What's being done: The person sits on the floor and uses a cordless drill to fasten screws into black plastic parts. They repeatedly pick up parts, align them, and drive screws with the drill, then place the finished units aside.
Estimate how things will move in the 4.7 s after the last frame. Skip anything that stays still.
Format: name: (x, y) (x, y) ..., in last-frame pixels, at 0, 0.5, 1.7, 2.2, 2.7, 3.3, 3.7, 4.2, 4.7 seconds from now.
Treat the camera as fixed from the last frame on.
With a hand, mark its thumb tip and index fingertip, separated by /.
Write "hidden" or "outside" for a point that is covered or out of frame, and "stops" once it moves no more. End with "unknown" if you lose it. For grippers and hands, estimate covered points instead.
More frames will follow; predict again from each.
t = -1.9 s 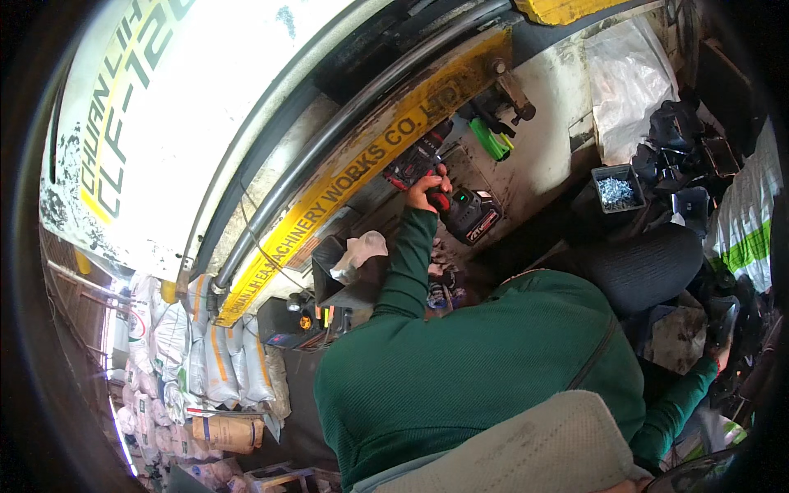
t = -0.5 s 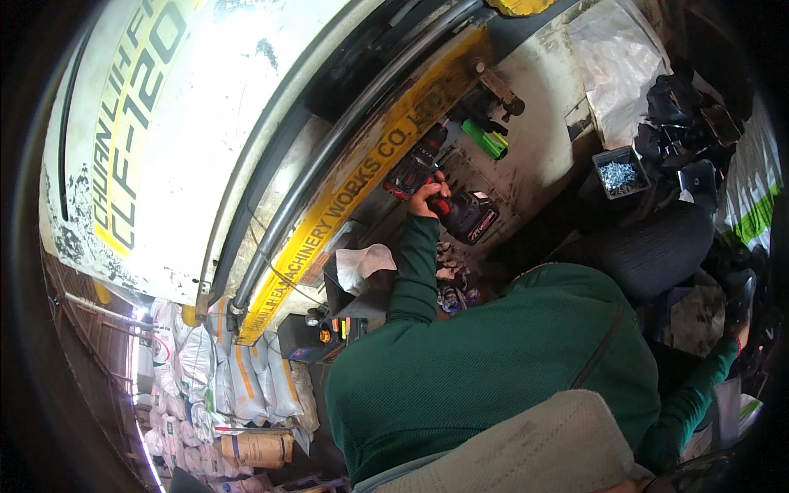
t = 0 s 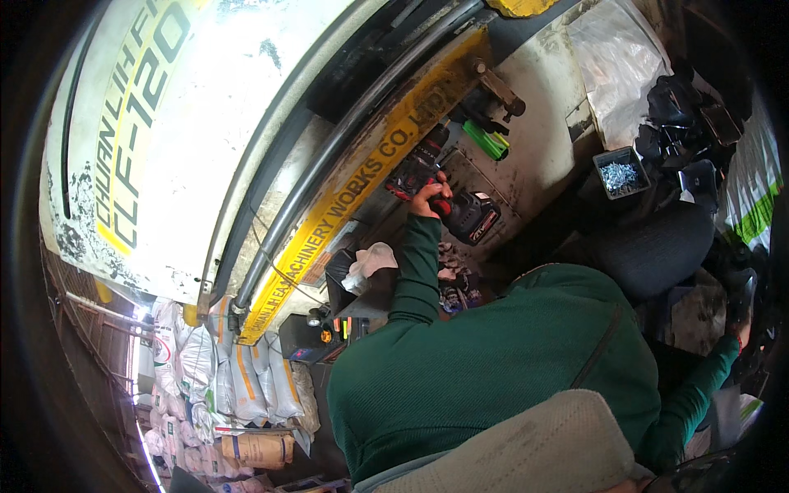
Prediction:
blue and red cordless drill: (432, 189) (440, 187) (685, 345) (680, 343) (661, 323) (649, 277) stops
left hand: (435, 187)/(441, 178) (442, 186)/(447, 173) (684, 349)/(695, 370) (680, 345)/(688, 368) (660, 305)/(677, 319) (704, 247)/(713, 253) unknown
right hand: (742, 311)/(745, 304) (747, 328)/(755, 316) (672, 387)/(669, 393) (686, 374)/(680, 373) (688, 391)/(677, 396) unknown

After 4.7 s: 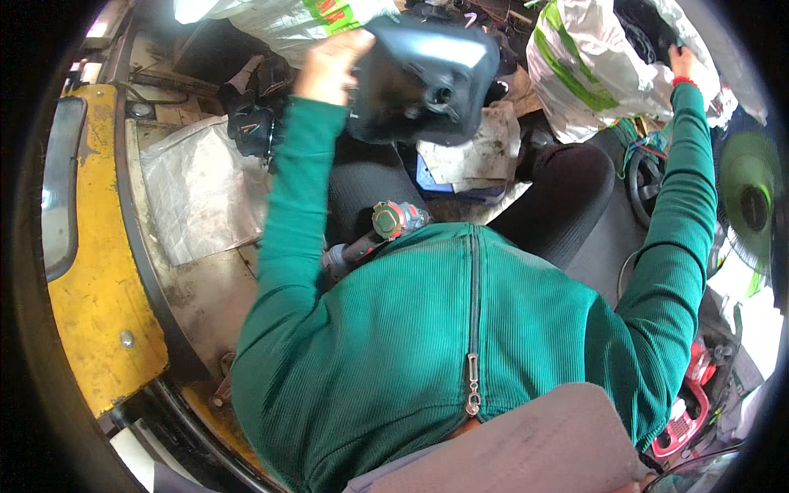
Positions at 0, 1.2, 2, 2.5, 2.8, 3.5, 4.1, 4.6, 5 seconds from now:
black square plastic base: (422, 84) (461, 143) stops
left hand: (367, 38)/(366, 38) (446, 136)/(447, 125) (476, 164)/(484, 148) (470, 178)/(471, 171) (441, 128)/(440, 124) (445, 133)/(442, 127) (438, 126)/(437, 122) stops
right hand: (669, 41)/(680, 49) (475, 146)/(479, 157) (502, 144)/(481, 140) (472, 156)/(457, 160) (491, 149)/(485, 151) (474, 137)/(476, 146) (466, 136)/(470, 147) stops

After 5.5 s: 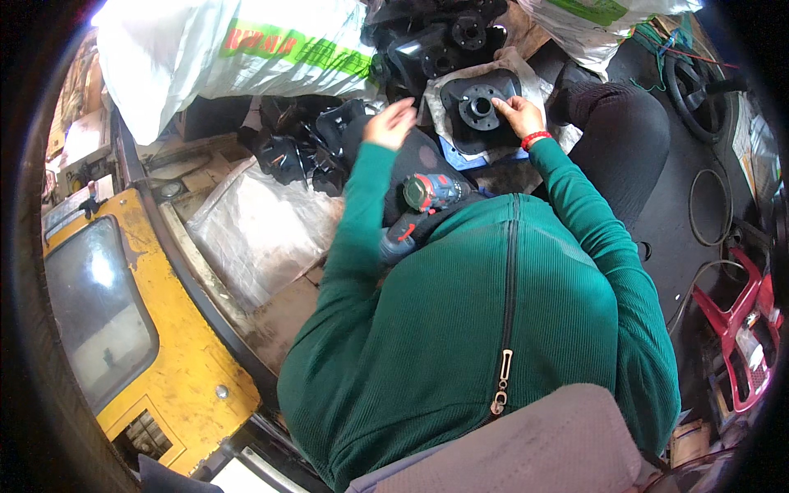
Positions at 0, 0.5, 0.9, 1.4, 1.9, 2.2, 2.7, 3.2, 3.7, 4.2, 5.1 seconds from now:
blue and red cordless drill: (427, 196) (438, 197) (396, 122) (421, 105) (424, 101) (431, 89) (444, 92) (433, 130) (453, 168) (450, 168) (444, 119)
black square plastic base: (481, 111) (481, 111) (481, 111) (481, 111) (481, 111) (481, 111) (481, 111) (488, 109) (498, 100) stops
left hand: (411, 114)/(411, 103) (447, 216)/(431, 198) (411, 141)/(408, 132) (429, 130)/(420, 120) (431, 127)/(423, 120) (432, 116)/(421, 107) (441, 121)/(428, 103) (438, 159)/(425, 139) (459, 196)/(444, 158) (455, 197)/(439, 163) (442, 149)/(428, 129)

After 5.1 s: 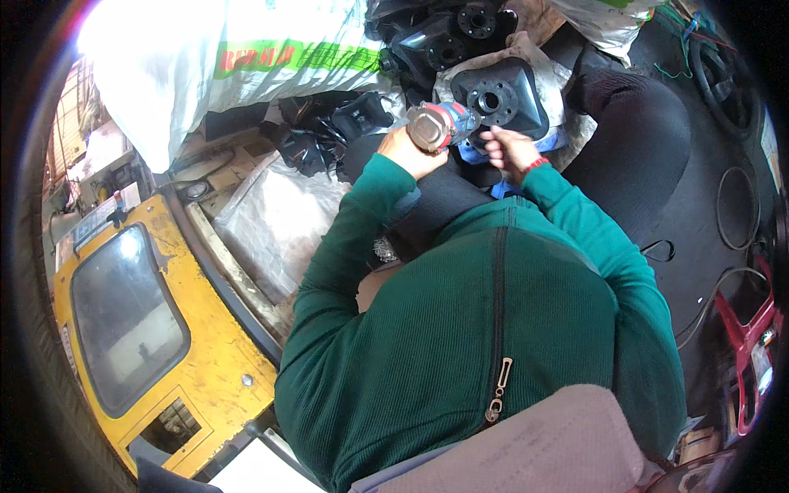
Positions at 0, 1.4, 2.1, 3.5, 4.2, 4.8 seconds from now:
blue and red cordless drill: (439, 128) (461, 148) (451, 152) (459, 167) (469, 115) (468, 117)
handful of small silver screws: hidden (537, 130) (522, 133) (512, 143) hidden hidden
left hand: (445, 153)/(431, 131) (475, 182)/(463, 145) (465, 188)/(450, 148) (455, 194)/(442, 153) (471, 145)/(458, 120) (474, 144)/(464, 121)
right hand: (500, 124)/(488, 132) (533, 111)/(518, 95) (525, 104)/(502, 101) (507, 117)/(493, 120) (507, 120)/(505, 130) (505, 123)/(508, 133)

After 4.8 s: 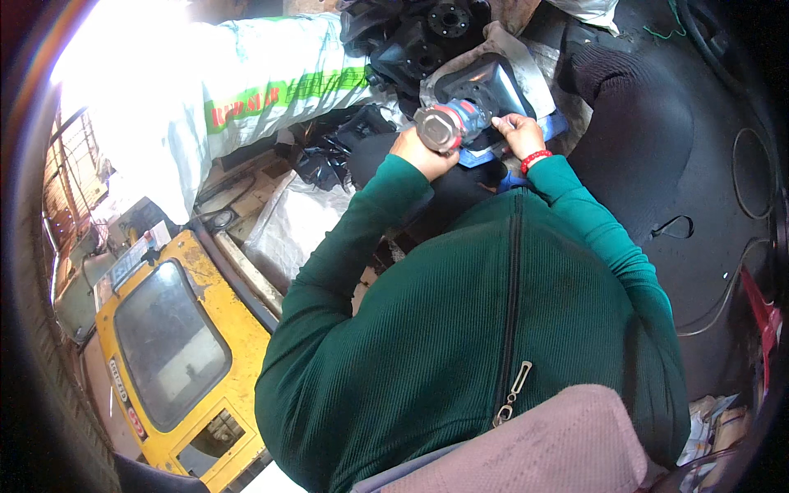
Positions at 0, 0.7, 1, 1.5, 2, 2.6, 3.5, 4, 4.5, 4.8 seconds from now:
blue and red cordless drill: (448, 127) (421, 189) (416, 198) (413, 196) (429, 198) (413, 126) (421, 94) (433, 98) (434, 220) (433, 232)
black square plastic base: (483, 96) (483, 96) (483, 96) (483, 96) (483, 96) (480, 101) (482, 101) (482, 101) (485, 104) (409, 65)
black round plastic flange: (478, 107) (478, 107) (478, 107) (478, 107) (478, 107) (475, 106) (473, 107) (476, 111) (472, 94) (396, 56)
handful of small silver screws: hidden (513, 125) (507, 122) (499, 119) (497, 118) hidden hidden hidden hidden hidden
left hand: (457, 153)/(445, 131) (454, 197)/(431, 161) (448, 207)/(425, 168) (443, 203)/(423, 168) (447, 203)/(427, 168) (435, 144)/(418, 120) (434, 123)/(426, 104) (442, 129)/(434, 109) (451, 223)/(434, 183) (464, 232)/(438, 196)
right hand: (493, 121)/(499, 130) (503, 103)/(496, 98) (501, 101)/(495, 95) (494, 101)/(490, 95) (494, 99)/(485, 96) (501, 88)/(504, 94) (484, 102)/(493, 111) (486, 105)/(498, 117) (489, 80)/(502, 89) (409, 35)/(426, 41)

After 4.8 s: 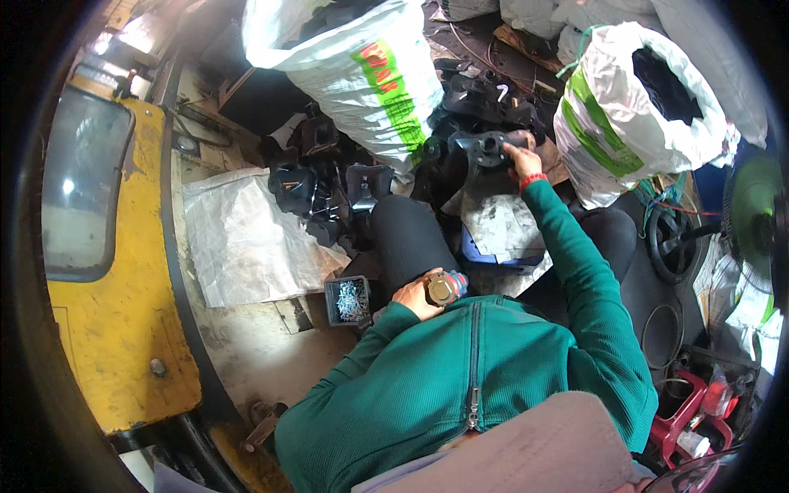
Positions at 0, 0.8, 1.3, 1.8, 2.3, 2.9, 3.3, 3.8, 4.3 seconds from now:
blue and red cordless drill: (441, 288) (454, 291) (454, 291) (454, 291) (454, 291) (454, 291) (454, 291) (445, 276) (472, 261)
black square plastic base: (491, 160) (456, 126) stops
black round plastic flange: (489, 148) (463, 127) (447, 115) stops
black square plastic base: hidden hidden (343, 20) (368, 27) (510, 214) (505, 217) stops
black round plastic flange: hidden hidden hidden (648, 101) (599, 156) (507, 210) stops
left hand: (448, 307)/(437, 267) (336, 106)/(326, 77) (356, 23)/(346, 23) (261, 17)/(261, 20) (487, 187)/(480, 188) (495, 206)/(488, 197) (470, 232)/(470, 212) (449, 293)/(445, 274) (480, 286)/(474, 239)
right hand: (505, 144)/(506, 155) (493, 82)/(487, 73) (636, 138)/(639, 139) (644, 109)/(655, 111) (624, 161)/(619, 159) (520, 204)/(518, 211) (519, 202)/(520, 204) (536, 224)/(532, 214) (524, 228)/(519, 218)

